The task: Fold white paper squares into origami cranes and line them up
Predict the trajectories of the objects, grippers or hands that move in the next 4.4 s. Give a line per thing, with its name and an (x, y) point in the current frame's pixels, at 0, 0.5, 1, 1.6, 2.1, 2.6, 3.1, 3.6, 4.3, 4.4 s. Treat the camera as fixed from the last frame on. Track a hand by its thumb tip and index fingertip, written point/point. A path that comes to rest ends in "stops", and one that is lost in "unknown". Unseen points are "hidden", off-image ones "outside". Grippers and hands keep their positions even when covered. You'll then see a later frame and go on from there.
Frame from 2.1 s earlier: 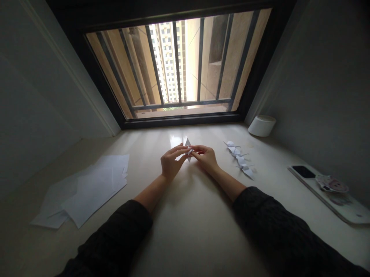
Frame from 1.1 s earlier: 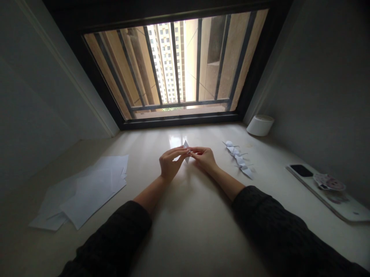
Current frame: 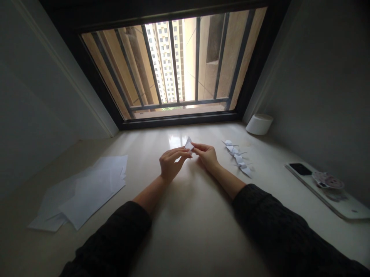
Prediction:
left hand: (189, 156)/(190, 155) (188, 154)/(188, 154) (186, 152)/(179, 139) (185, 151)/(187, 152) (185, 151)/(187, 149) (184, 151)/(186, 150) (184, 150)/(186, 147) (183, 151)/(183, 148) (185, 152)/(183, 142) (186, 153)/(182, 141)
right hand: (191, 148)/(190, 143) (189, 149)/(189, 145) (192, 148)/(192, 140) (190, 151)/(191, 149) (187, 153)/(184, 147) (187, 153)/(183, 148) (187, 152)/(186, 148) (187, 152)/(187, 148) (190, 148)/(188, 146) (190, 149)/(189, 146)

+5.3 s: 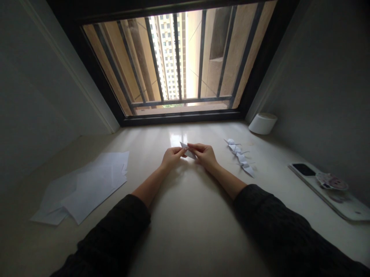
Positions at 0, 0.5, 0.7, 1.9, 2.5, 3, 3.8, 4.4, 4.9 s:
left hand: (188, 148)/(189, 154) (186, 147)/(186, 152) (185, 145)/(186, 148) (184, 146)/(185, 149) (185, 145)/(185, 147) (180, 143)/(183, 143) (171, 138)/(177, 140) (178, 142)/(180, 143) (184, 145)/(186, 148)
right hand: (189, 148)/(188, 145) (189, 149)/(188, 143) (189, 147)/(189, 154) (185, 151)/(185, 156) (184, 153)/(184, 158) (184, 154)/(184, 159) (185, 153)/(186, 159) (183, 154)/(185, 160) (186, 150)/(186, 157)

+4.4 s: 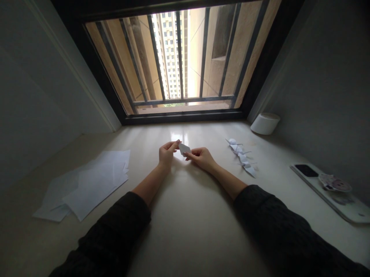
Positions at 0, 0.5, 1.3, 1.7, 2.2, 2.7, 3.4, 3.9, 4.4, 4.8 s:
partly folded white paper crane: (184, 148) (188, 145) (186, 154) (189, 151) (189, 148) (191, 145) stops
left hand: (179, 141)/(181, 142) (185, 144)/(187, 147) (185, 144)/(187, 147) (187, 146)/(187, 145) (187, 147)/(187, 150) (186, 146)/(186, 139) (187, 148)/(188, 143) stops
right hand: (185, 153)/(186, 160) (188, 149)/(187, 156) (187, 149)/(187, 156) (189, 148)/(189, 152) (190, 147)/(192, 145) (189, 149)/(188, 143) (190, 149)/(189, 143) (190, 148)/(190, 145) stops

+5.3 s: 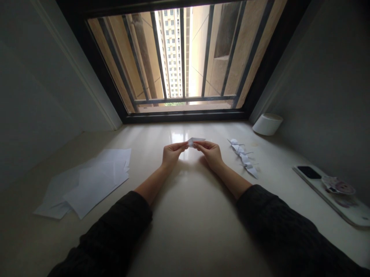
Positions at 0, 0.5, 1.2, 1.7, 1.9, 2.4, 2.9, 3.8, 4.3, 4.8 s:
left hand: (188, 146)/(187, 142) (188, 145)/(187, 141) (188, 146)/(187, 140) (191, 148)/(189, 142) (191, 146)/(190, 147) (190, 146)/(192, 147) (190, 147)/(193, 147) (193, 151)/(195, 144) (188, 144)/(187, 144) (188, 145)/(183, 135)
right hand: (195, 145)/(194, 142) (195, 144)/(195, 141) (196, 145)/(196, 141) (195, 144)/(196, 140) (193, 147)/(194, 142) (194, 145)/(195, 141) (195, 145)/(196, 141) (202, 141)/(202, 138) (193, 146)/(194, 141) (191, 149)/(190, 143)

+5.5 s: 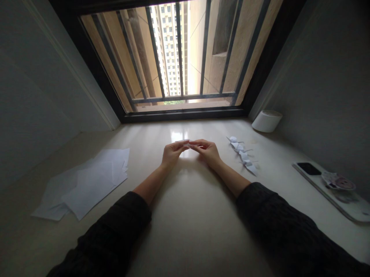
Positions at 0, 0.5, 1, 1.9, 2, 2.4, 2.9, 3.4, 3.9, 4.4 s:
left hand: (189, 147)/(189, 141) (190, 147)/(190, 142) (188, 144)/(188, 145) (186, 144)/(185, 143) (187, 144)/(185, 144) (186, 143)/(185, 143) (185, 143)/(184, 142) (186, 143)/(184, 143) (185, 143)/(177, 146) (187, 144)/(180, 135)

